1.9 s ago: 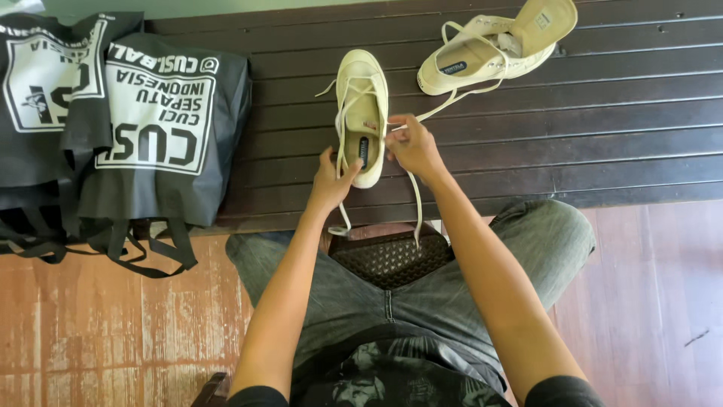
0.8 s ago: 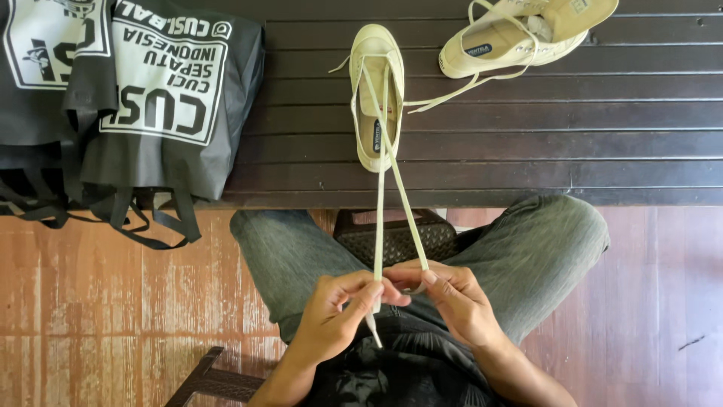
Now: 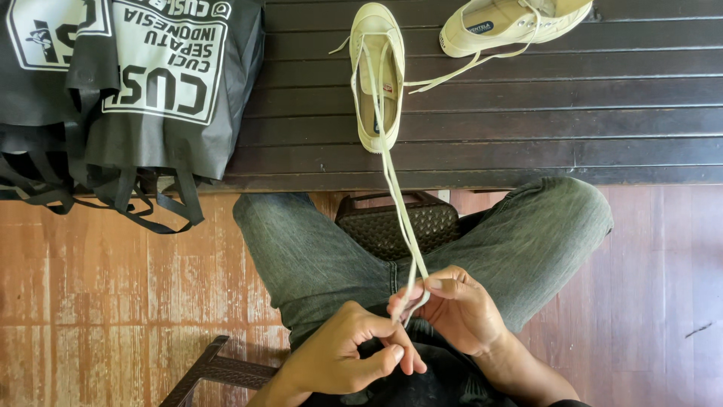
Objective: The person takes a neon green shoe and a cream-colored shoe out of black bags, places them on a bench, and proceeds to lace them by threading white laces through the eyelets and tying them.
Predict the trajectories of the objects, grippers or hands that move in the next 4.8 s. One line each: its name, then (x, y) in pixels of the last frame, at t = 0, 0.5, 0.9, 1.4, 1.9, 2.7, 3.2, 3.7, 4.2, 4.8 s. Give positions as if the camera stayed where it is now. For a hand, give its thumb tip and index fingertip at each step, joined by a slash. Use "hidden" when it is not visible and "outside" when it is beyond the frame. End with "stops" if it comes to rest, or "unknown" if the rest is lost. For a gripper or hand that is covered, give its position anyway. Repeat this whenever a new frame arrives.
pale green-cream sneaker: (377, 76) (377, 76) (377, 72) (408, 175) (408, 180) (411, 183) (412, 186) (410, 187) (404, 189) (404, 189)
white shoelace: (394, 192) (371, 192) (369, 125) (396, 188) (393, 176) (376, 163) (369, 178) (369, 185) (430, 175) (412, 168)
left hand: (403, 351)/(406, 370) (356, 194)/(354, 173) (383, 152)/(372, 136) (403, 271)/(402, 245) (394, 228)/(390, 209) (360, 161)/(364, 180) (331, 178)/(336, 196) (337, 196)/(345, 212) (431, 213)/(443, 225) (277, 187)/(286, 199)
right hand: (429, 282)/(405, 300) (372, 328)/(369, 324) (387, 159)/(388, 130) (403, 248)/(407, 247) (428, 206)/(424, 220) (397, 209)/(408, 215) (388, 212)/(406, 219) (396, 205)/(412, 185) (449, 195)/(441, 190) (511, 210)/(504, 230)

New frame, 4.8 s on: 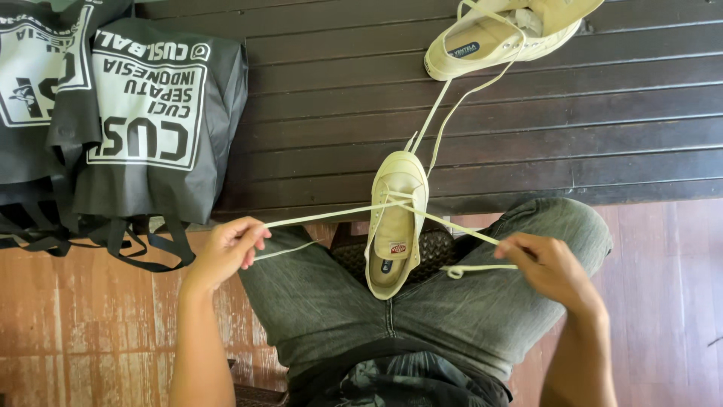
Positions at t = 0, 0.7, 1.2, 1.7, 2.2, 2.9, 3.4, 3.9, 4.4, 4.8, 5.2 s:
white shoelace: (398, 205) (402, 204) (359, 194) (298, 180) (388, 190) (385, 193) (403, 210) (415, 216) (415, 215) (413, 214) (405, 208)
left hand: (261, 230)/(272, 242) (173, 302)/(174, 288) unknown
right hand: (503, 245)/(497, 264) (672, 279)/(665, 294) (391, 214)/(358, 193) (314, 170)/(311, 176) (393, 218)/(390, 211) (391, 212)/(391, 208) (545, 309)/(544, 308) (610, 376)/(617, 388) (616, 365)/(621, 378) (649, 369)/(650, 377) (602, 338)/(613, 319)

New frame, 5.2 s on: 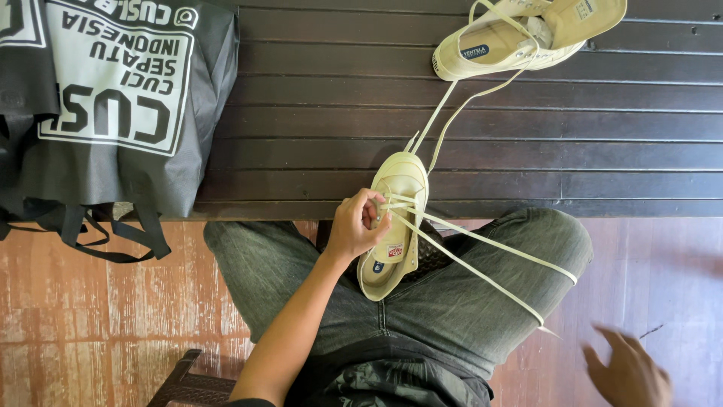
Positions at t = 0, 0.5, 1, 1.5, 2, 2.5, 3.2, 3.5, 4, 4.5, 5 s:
pale green-cream sneaker: (394, 226) (395, 226) (397, 226) (399, 228) (404, 230) (381, 228) (378, 230) (380, 231) (380, 231) (383, 229) (380, 224)
white shoelace: (408, 214) (406, 207) (406, 209) (404, 211) (408, 212) (384, 210) (405, 224) (463, 237) (440, 186) (403, 206) (401, 201)
left hand: (390, 216)/(385, 205) (392, 218)/(389, 186) (394, 216)/(392, 184) (388, 220)/(383, 187) (394, 220)/(394, 188) (366, 221)/(355, 181) (370, 204)/(361, 171) (464, 228)/(451, 234) (417, 165)/(408, 176) (388, 210)/(380, 211) (388, 219)/(385, 212)
right hand: (580, 346)/(589, 327) (409, 224)/(414, 226) (405, 248)/(409, 250) (404, 255)/(409, 260) (405, 265)/(409, 267) (385, 258)/(393, 255) (463, 247)/(455, 239) (515, 244)/(501, 241) (575, 278)/(574, 275) (420, 211)/(422, 206) (402, 206)/(408, 199)

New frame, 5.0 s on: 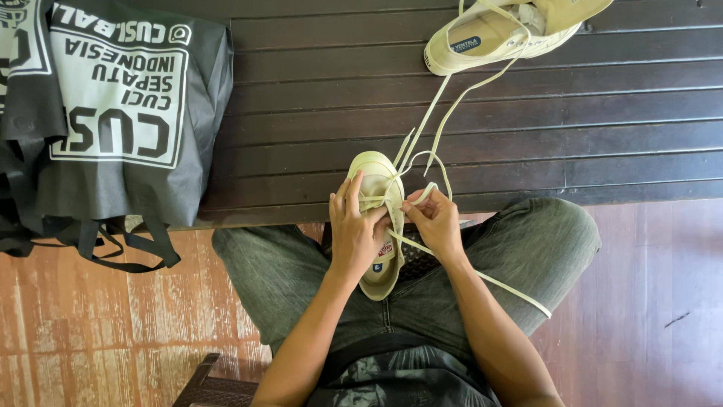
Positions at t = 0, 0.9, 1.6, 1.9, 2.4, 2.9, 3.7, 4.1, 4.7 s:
pale green-cream sneaker: (380, 225) (379, 224) (375, 222) (375, 223) (375, 222) (374, 227) (363, 229) (363, 226) (359, 225)
white shoelace: (400, 201) (391, 208) (380, 219) (379, 223) (378, 222) (376, 220) (361, 224) (361, 223) (354, 222)
left hand: (388, 220)/(384, 213) (379, 243)/(372, 251) (257, 389)/(259, 395) (227, 399)/(230, 401) (234, 406)/(235, 401) (372, 243)/(354, 253) (351, 264)/(340, 277) (371, 268)/(349, 247) (350, 264)/(341, 236)
right hand: (402, 206)/(407, 198) (406, 199)/(404, 189) (419, 206)/(406, 209) (399, 218)/(403, 217) (399, 214)/(398, 215) (391, 224)/(398, 225) (373, 231)/(383, 227) (374, 256)/(381, 228) (368, 271)/(368, 265)

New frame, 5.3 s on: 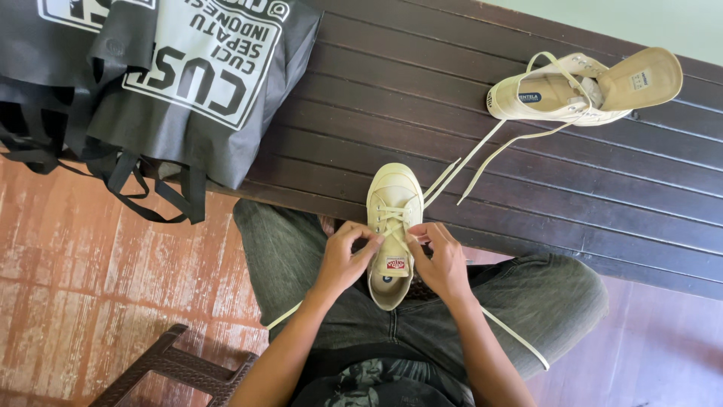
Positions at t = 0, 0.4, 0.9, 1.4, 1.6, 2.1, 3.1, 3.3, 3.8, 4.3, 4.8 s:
pale green-cream sneaker: (393, 234) (392, 230) (392, 226) (392, 227) (389, 234) (384, 230) (378, 238) (378, 238) (378, 238) (378, 238) (382, 233)
white shoelace: (391, 223) (390, 220) (393, 221) (392, 224) (387, 226) (382, 222) (384, 223) (381, 225) (362, 238) (326, 234) (378, 211)
left hand: (381, 237)/(375, 240) (383, 232)/(374, 242) (380, 237)/(371, 245) (371, 246)/(363, 255) (366, 246)/(358, 256) (355, 240)/(357, 249) (247, 279)/(255, 283) (194, 302)/(190, 316) (147, 362)/(131, 361) (179, 297)/(193, 294) (348, 235)/(345, 228)
right hand: (407, 237)/(414, 233) (403, 233)/(410, 235) (415, 232)/(417, 238) (412, 232)/(418, 240) (407, 232)/(413, 239) (398, 247)/(413, 249) (418, 223)/(430, 234) (426, 227)/(440, 229) (254, 288)/(270, 292) (340, 229)/(332, 227) (398, 236)/(391, 237)

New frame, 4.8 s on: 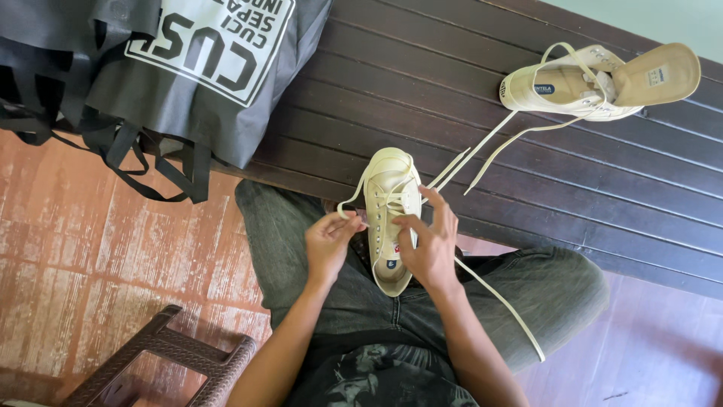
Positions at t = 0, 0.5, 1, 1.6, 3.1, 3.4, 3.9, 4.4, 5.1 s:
pale green-cream sneaker: (392, 220) (392, 220) (397, 219) (398, 217) (398, 220) (399, 220) (397, 221) (418, 225) (418, 224)
white shoelace: (387, 198) (386, 202) (395, 196) (397, 198) (403, 218) (405, 218) (403, 214) (423, 217) (420, 212)
left hand: (357, 221)/(353, 214) (374, 212)/(366, 207) (391, 177)/(387, 148) (393, 223)/(380, 171) (380, 225)/(372, 223) (383, 230)/(375, 218) (382, 232)/(386, 204) (424, 244)/(423, 201) (407, 236)/(402, 203)
right hand: (408, 224)/(401, 224) (386, 228)/(384, 219) (387, 228)/(391, 225) (401, 254)/(406, 250) outside (451, 356)/(483, 380) unknown

